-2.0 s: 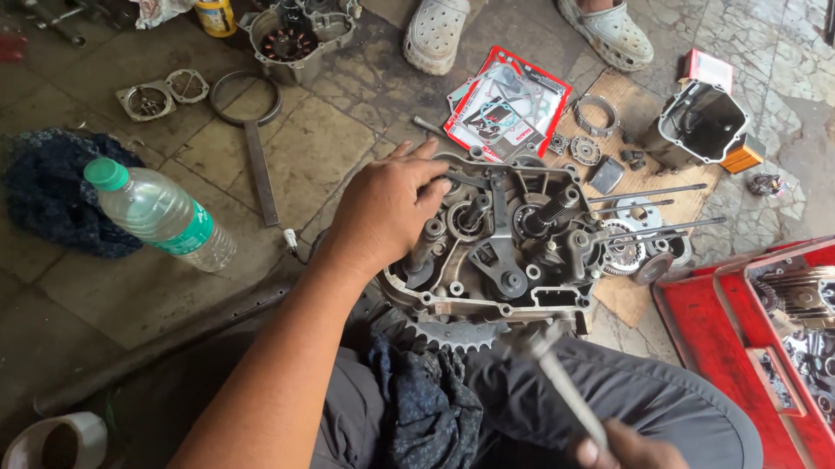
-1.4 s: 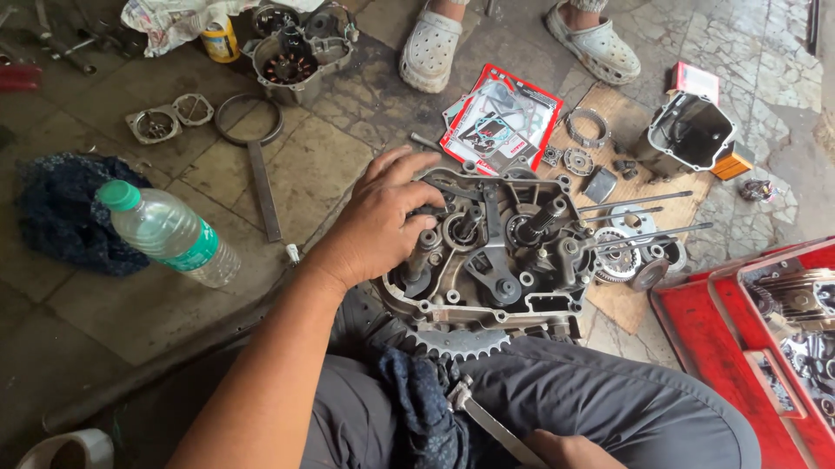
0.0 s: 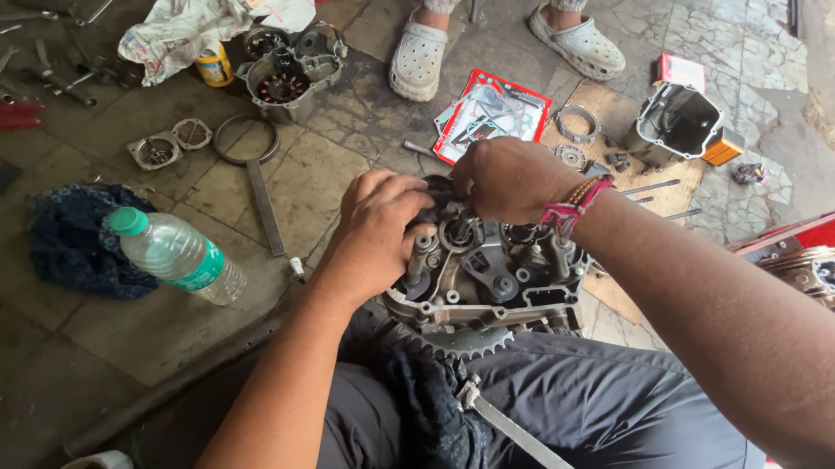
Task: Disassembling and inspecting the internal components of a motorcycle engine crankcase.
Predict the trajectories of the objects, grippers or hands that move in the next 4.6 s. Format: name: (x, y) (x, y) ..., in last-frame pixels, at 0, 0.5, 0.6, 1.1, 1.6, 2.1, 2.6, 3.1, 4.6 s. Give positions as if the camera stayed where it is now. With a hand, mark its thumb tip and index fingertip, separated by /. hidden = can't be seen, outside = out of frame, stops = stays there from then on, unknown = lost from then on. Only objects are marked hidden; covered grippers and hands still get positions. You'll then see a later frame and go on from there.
small metal hammer: (511, 429) (511, 429) (504, 423) (554, 412) (571, 362) (577, 330) (520, 344) (486, 312) (522, 328)
right hand: (477, 200)/(461, 197) (527, 443)/(523, 403) (523, 465)/(519, 417) (578, 458)/(565, 417) (575, 406)/(574, 370) (583, 378)/(582, 306) (558, 393)/(537, 335) (522, 381)/(494, 312) (532, 374)/(524, 304)

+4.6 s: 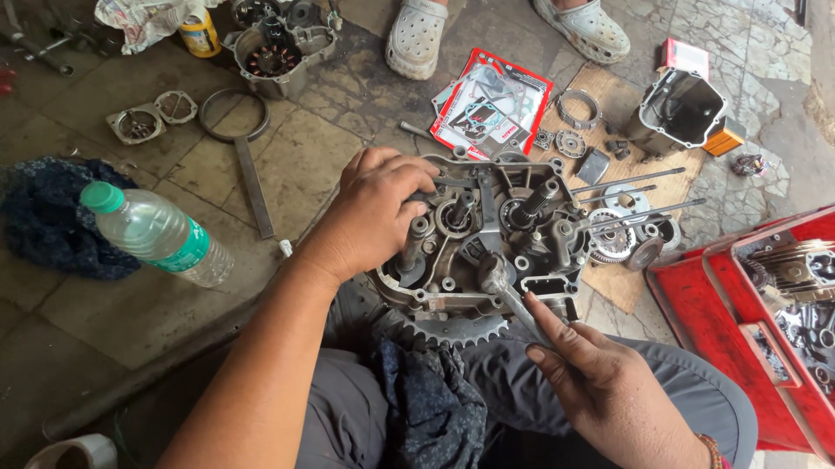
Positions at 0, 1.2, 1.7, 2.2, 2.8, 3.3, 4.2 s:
small metal hammer: (524, 317) (544, 307) (544, 311) (544, 312) (542, 311) (543, 310) (578, 190)
left hand: (419, 211)/(425, 189) (421, 207)/(429, 189) (421, 209)/(426, 190) (441, 208)/(415, 172) (441, 218)/(429, 187) (426, 210)/(431, 195) (426, 208)/(428, 195)
right hand: (532, 363)/(525, 293) (563, 371)/(561, 303) (551, 358)/(545, 287) (546, 357)/(547, 287) (544, 356)/(544, 286) (542, 355)/(540, 286) (535, 175)/(531, 191)

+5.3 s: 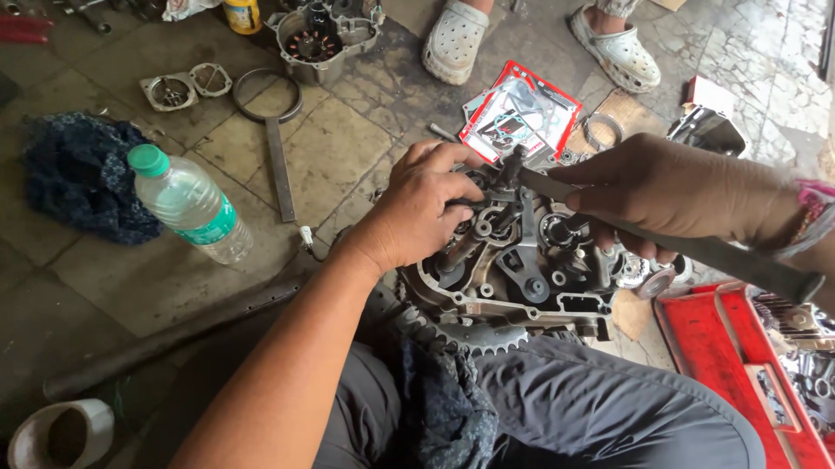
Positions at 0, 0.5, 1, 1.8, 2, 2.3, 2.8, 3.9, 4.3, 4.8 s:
small metal hammer: (618, 220) (605, 194) (599, 225) (626, 344) (752, 327) (642, 352) stops
left hand: (465, 217)/(476, 202) (462, 211)/(472, 201) (468, 213)/(465, 184) (463, 210)/(459, 184) (463, 210)/(459, 182) (465, 210)/(460, 185) (465, 212)/(464, 186) stops
right hand: (561, 201)/(539, 181) (588, 208)/(579, 201) (568, 220)/(541, 188) (639, 404)/(639, 341) (745, 380)/(742, 358) (672, 368)/(678, 363) (724, 298)/(726, 287) (515, 230)/(498, 208) (505, 232)/(511, 204) (509, 231)/(525, 205)

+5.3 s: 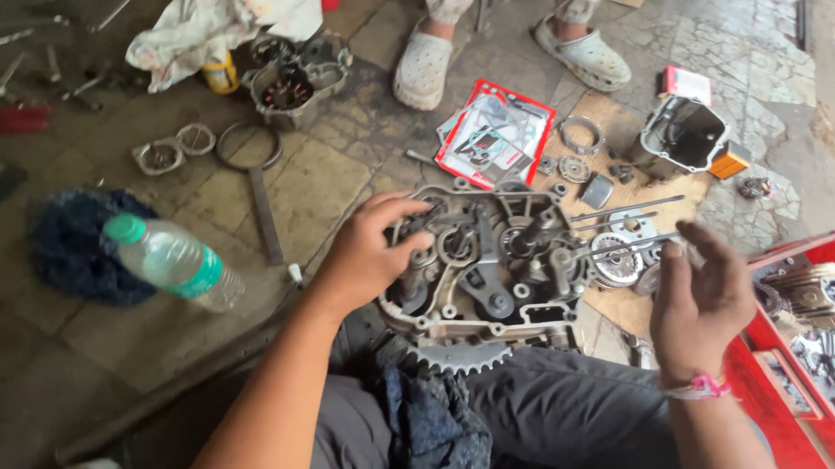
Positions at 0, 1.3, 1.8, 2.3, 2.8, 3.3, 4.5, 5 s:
right hand: (672, 244)/(690, 226) (595, 203)/(584, 207) (527, 228)/(526, 225) (515, 214)/(513, 209) (569, 180)/(566, 183) (571, 186)/(566, 187) (579, 180)/(577, 187) (587, 211)/(583, 214)

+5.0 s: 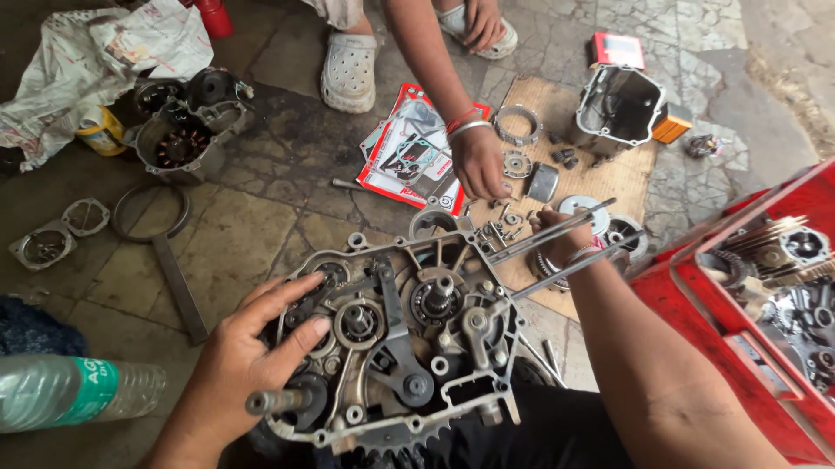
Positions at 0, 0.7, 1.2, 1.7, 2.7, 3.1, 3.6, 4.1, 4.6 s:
round metal disc plate: hidden hidden hidden hidden outside outside (425, 462) (432, 466) (329, 257)
star-shaped gear shift cam: hidden hidden hidden hidden hidden hidden (433, 464) (438, 459) (332, 251)
left hand: (321, 325)/(315, 277) (317, 327)/(311, 278) (316, 330)/(312, 278) (284, 329)/(276, 281) (396, 464)/(422, 435) outside/(428, 445) outside outside/(386, 458) (313, 339)/(295, 297)
right hand: (543, 209)/(539, 212) (546, 200)/(536, 204) (575, 221)/(566, 220) (724, 237)/(723, 238) (484, 434)/(460, 445) (463, 458)/(452, 456) (482, 455)/(470, 431) (499, 438)/(481, 405) (345, 243)/(351, 233)

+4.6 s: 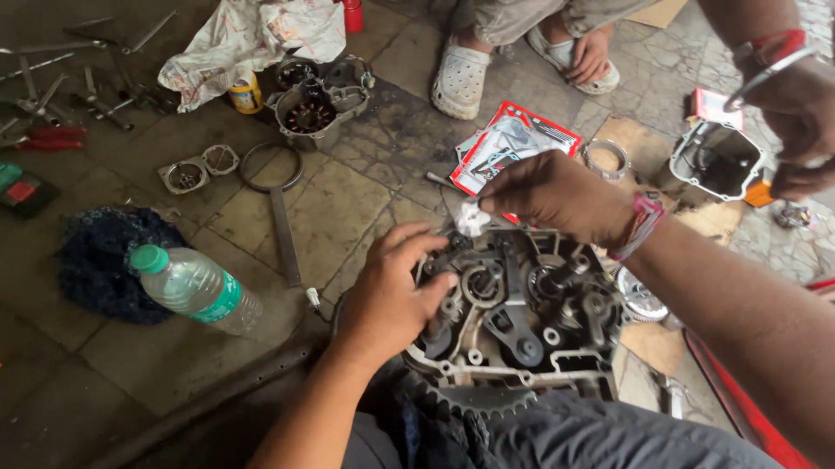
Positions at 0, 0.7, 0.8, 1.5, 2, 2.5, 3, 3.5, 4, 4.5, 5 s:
round metal disc plate: (471, 219) (457, 234) (458, 235) (454, 237) (454, 236) (452, 234) (449, 234) (450, 238) (450, 238) (450, 238) hidden
star-shaped gear shift cam: (472, 215) (460, 233) (461, 234) (457, 236) (456, 235) (454, 233) (454, 232) (473, 224) (473, 217) (458, 236) (453, 238)
left hand: (452, 279)/(442, 243) (448, 279)/(456, 260) (448, 279)/(457, 260) (449, 278)/(456, 258) (448, 277)/(457, 256) (448, 277)/(457, 256) (445, 276)/(455, 253) (446, 280)/(456, 260) stops
right hand: (490, 208)/(489, 204) (475, 228)/(474, 225) (476, 233)/(476, 227) (478, 246)/(456, 231) (477, 248)/(450, 228) (464, 246)/(448, 231) (466, 234)/(464, 228) (490, 215)/(466, 197) (488, 218)/(471, 194) (466, 234)/(459, 222) (458, 238)/(461, 233)

